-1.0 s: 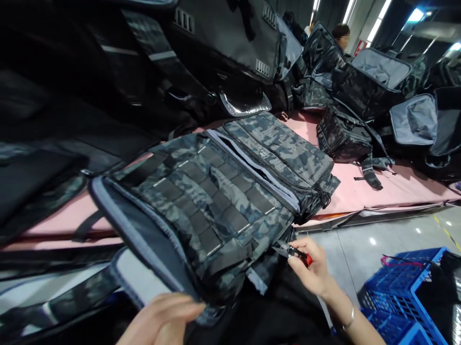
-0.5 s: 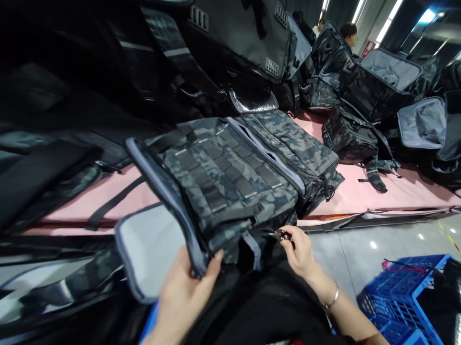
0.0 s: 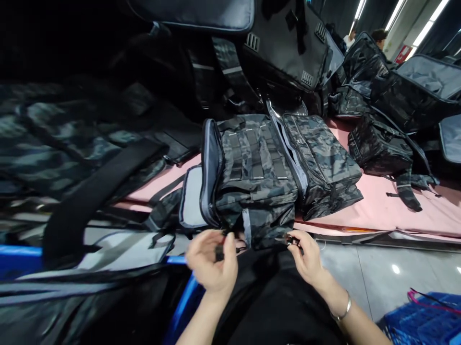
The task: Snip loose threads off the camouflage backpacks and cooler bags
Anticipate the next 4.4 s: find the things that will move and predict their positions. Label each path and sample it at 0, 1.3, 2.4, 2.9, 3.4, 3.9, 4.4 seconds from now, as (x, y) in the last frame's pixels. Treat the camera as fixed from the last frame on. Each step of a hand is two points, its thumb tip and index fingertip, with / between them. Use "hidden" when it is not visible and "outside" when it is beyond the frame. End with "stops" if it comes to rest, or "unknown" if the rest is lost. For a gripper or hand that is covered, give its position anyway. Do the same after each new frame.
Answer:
camouflage backpack: (272, 172) (270, 175) (260, 173) (255, 176) (248, 180) (245, 181) (245, 183)
red-handled thread snips: (292, 241) (280, 226) (281, 226) (350, 204) (329, 247) (327, 251) (332, 244)
left hand: (236, 233)/(221, 225) (257, 235)/(254, 227) (254, 234)/(249, 231) unknown
right hand: (292, 245)/(288, 237) (277, 231)/(280, 220) (276, 228)/(276, 223) (348, 203)/(343, 196) (324, 238)/(318, 233) (321, 243)/(316, 236) (325, 246)/(326, 239)

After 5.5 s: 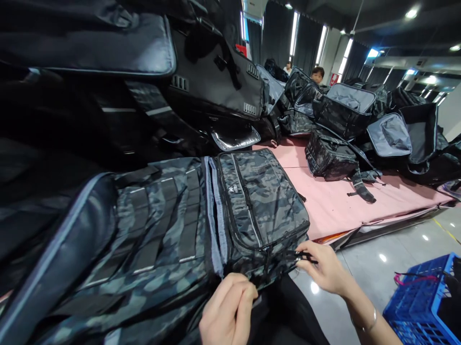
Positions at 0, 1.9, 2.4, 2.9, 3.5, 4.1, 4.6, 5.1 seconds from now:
camouflage backpack: (184, 235) (194, 257) (206, 263) (214, 221) (203, 195) (186, 199) (171, 196) (177, 190)
red-handled thread snips: (305, 257) (307, 263) (315, 248) (325, 201) (280, 161) (315, 156) (306, 168) (295, 174)
right hand: (299, 261)/(296, 257) (302, 268)/(300, 258) (311, 245)/(309, 236) (316, 198)/(306, 185) (272, 162)/(266, 154) (312, 156)/(305, 149) (308, 168)/(296, 158) (290, 173)/(292, 178)

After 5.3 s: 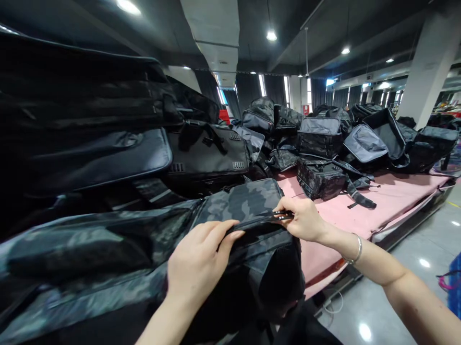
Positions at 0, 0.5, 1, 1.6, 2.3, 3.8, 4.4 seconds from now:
camouflage backpack: (169, 264) (162, 271) (165, 271) (165, 273) (169, 264) (173, 269) (174, 292)
red-handled thread snips: (283, 216) (284, 230) (282, 233) (283, 232) (300, 227) (306, 240) (304, 251)
left hand: (240, 232)/(239, 223) (239, 222)/(238, 224) (240, 223)/(238, 226) (241, 223)/(239, 226) (241, 234)/(239, 226) (283, 292)/(297, 281) outside
right hand: (273, 218)/(277, 219) (283, 236)/(286, 231) (278, 237)/(282, 235) (279, 237)/(284, 235) (294, 232)/(297, 228) (302, 250)/(296, 237) (294, 254)/(292, 236)

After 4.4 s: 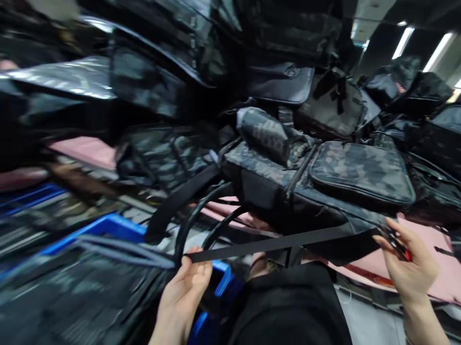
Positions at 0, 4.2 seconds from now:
camouflage backpack: (303, 187) (337, 193)
red-handled thread snips: (396, 243) (417, 236)
left hand: (195, 260)/(197, 249) (295, 196)/(294, 193)
right hand: (378, 236)/(391, 221) (409, 228)/(407, 231)

